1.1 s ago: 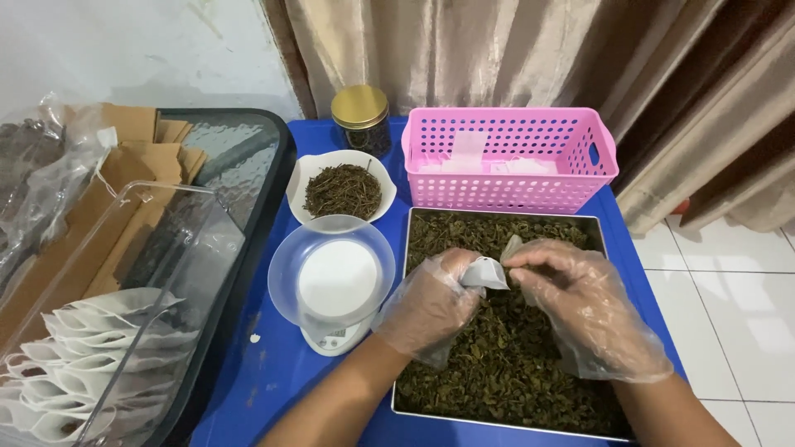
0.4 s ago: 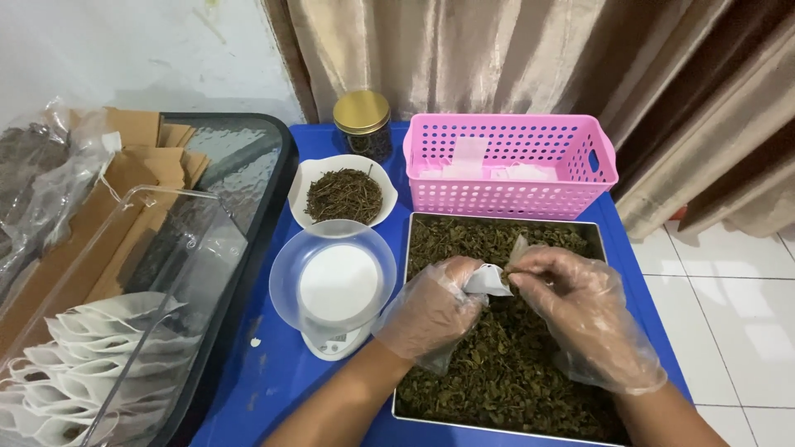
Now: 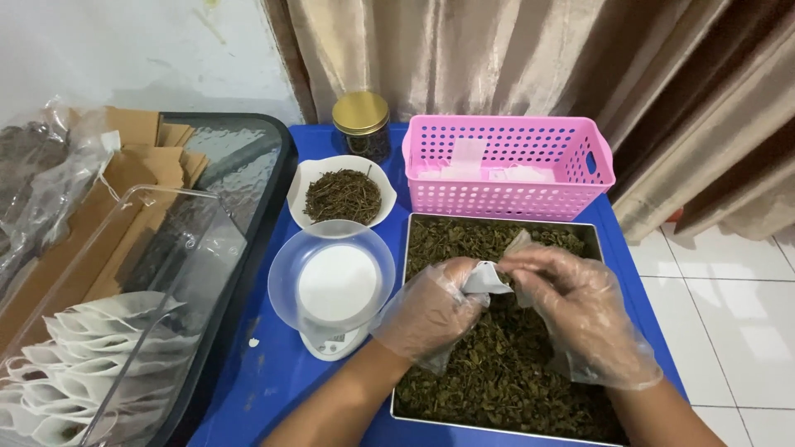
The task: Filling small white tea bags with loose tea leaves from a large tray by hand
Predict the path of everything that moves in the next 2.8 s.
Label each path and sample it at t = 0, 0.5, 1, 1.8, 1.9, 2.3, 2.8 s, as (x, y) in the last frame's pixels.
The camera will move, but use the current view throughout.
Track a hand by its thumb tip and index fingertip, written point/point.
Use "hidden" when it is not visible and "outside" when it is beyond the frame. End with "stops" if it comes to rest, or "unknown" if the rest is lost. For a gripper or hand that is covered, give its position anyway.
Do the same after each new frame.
small white tea bag: (484, 279) (481, 272) (483, 277) (486, 277) (484, 278) (486, 292) (473, 294)
left hand: (484, 297)/(488, 284) (488, 291)/(478, 279) (491, 297)/(482, 284) (495, 297)/(491, 278) (493, 295)/(491, 280) (484, 276)/(481, 281) (476, 282)/(482, 294)
right hand: (515, 280)/(503, 263) (512, 284)/(504, 263) (507, 288)/(498, 270) (504, 291)/(492, 270) (498, 296)/(490, 270) (506, 291)/(493, 274) (487, 315)/(483, 305)

